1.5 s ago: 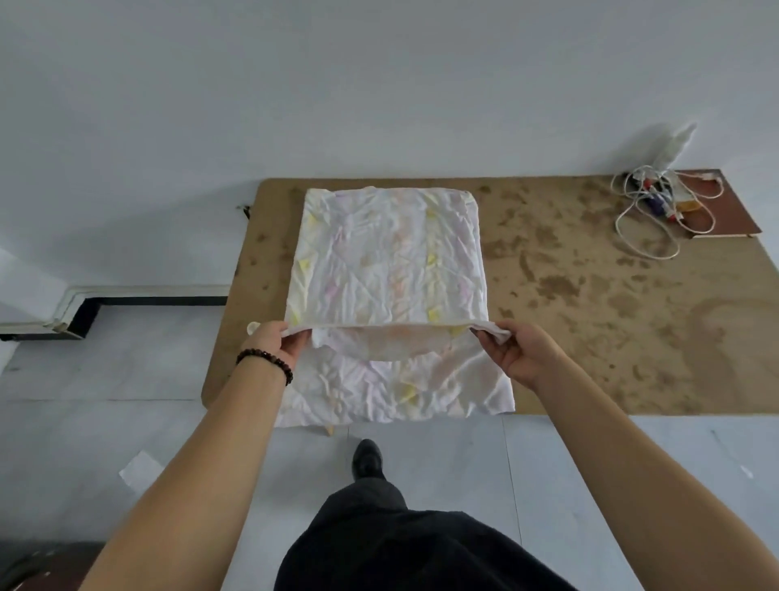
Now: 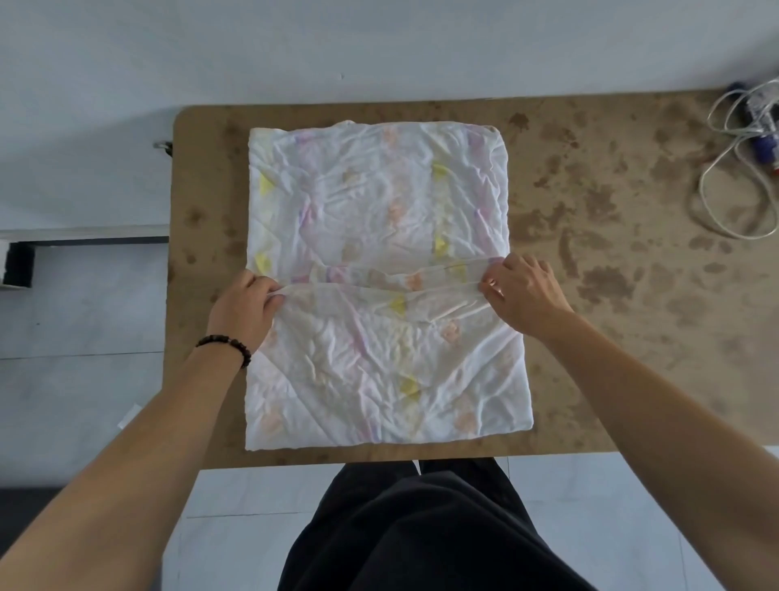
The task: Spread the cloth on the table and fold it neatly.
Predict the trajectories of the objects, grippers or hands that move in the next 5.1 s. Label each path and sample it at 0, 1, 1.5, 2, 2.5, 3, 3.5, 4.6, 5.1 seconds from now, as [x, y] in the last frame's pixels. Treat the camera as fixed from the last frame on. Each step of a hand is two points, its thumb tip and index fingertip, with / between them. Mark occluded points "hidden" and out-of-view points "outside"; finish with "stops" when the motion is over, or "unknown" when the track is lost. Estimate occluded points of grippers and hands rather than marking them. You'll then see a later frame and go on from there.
white cloth with pastel patches: [385, 283] [383, 272] [378, 282] [380, 337] [385, 479] [378, 334] [374, 309] stops
left hand: [276, 295]/[271, 291] [317, 372]/[285, 335] [320, 431]/[320, 397] [290, 473]/[309, 440] [267, 590]/[266, 556] [279, 254]/[288, 255] [284, 238]/[271, 212] [343, 265]/[318, 225] [330, 319]/[295, 281]
right hand: [485, 284]/[488, 279] [434, 359]/[465, 314] [472, 428]/[473, 383] [496, 476]/[482, 446] [543, 579]/[546, 589] [493, 278]/[490, 283] [471, 244]/[504, 219] [474, 310]/[518, 275] [455, 257]/[491, 217]

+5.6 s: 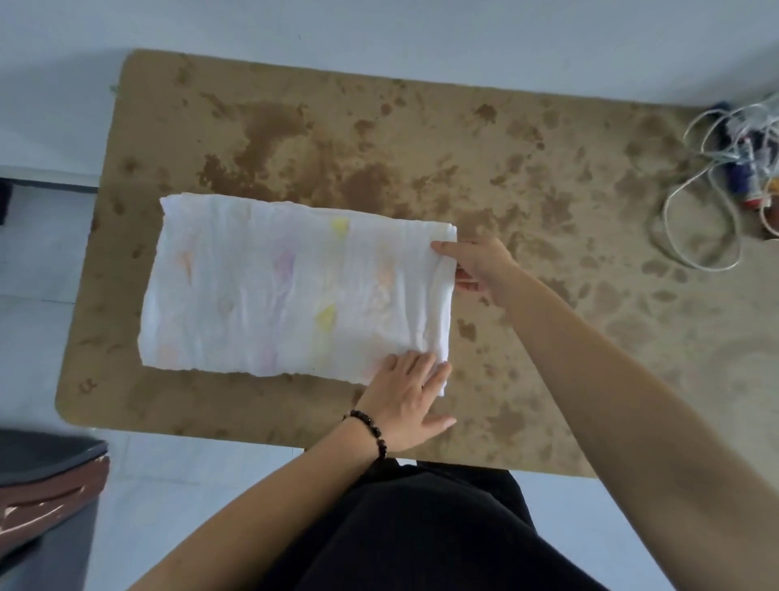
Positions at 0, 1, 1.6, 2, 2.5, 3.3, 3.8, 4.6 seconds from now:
white cloth with pastel patches: [302, 290] [204, 295] [187, 277] [215, 278] [206, 274] outside outside outside
left hand: [453, 414]/[441, 366] [154, 352]/[145, 344] [124, 264]/[140, 235] [191, 237]/[169, 192] [163, 247]/[170, 264] outside outside outside
right hand: [433, 248]/[440, 254] [178, 201]/[206, 176] [240, 227]/[249, 194] [235, 263]/[269, 216] [247, 265]/[263, 278] outside outside outside

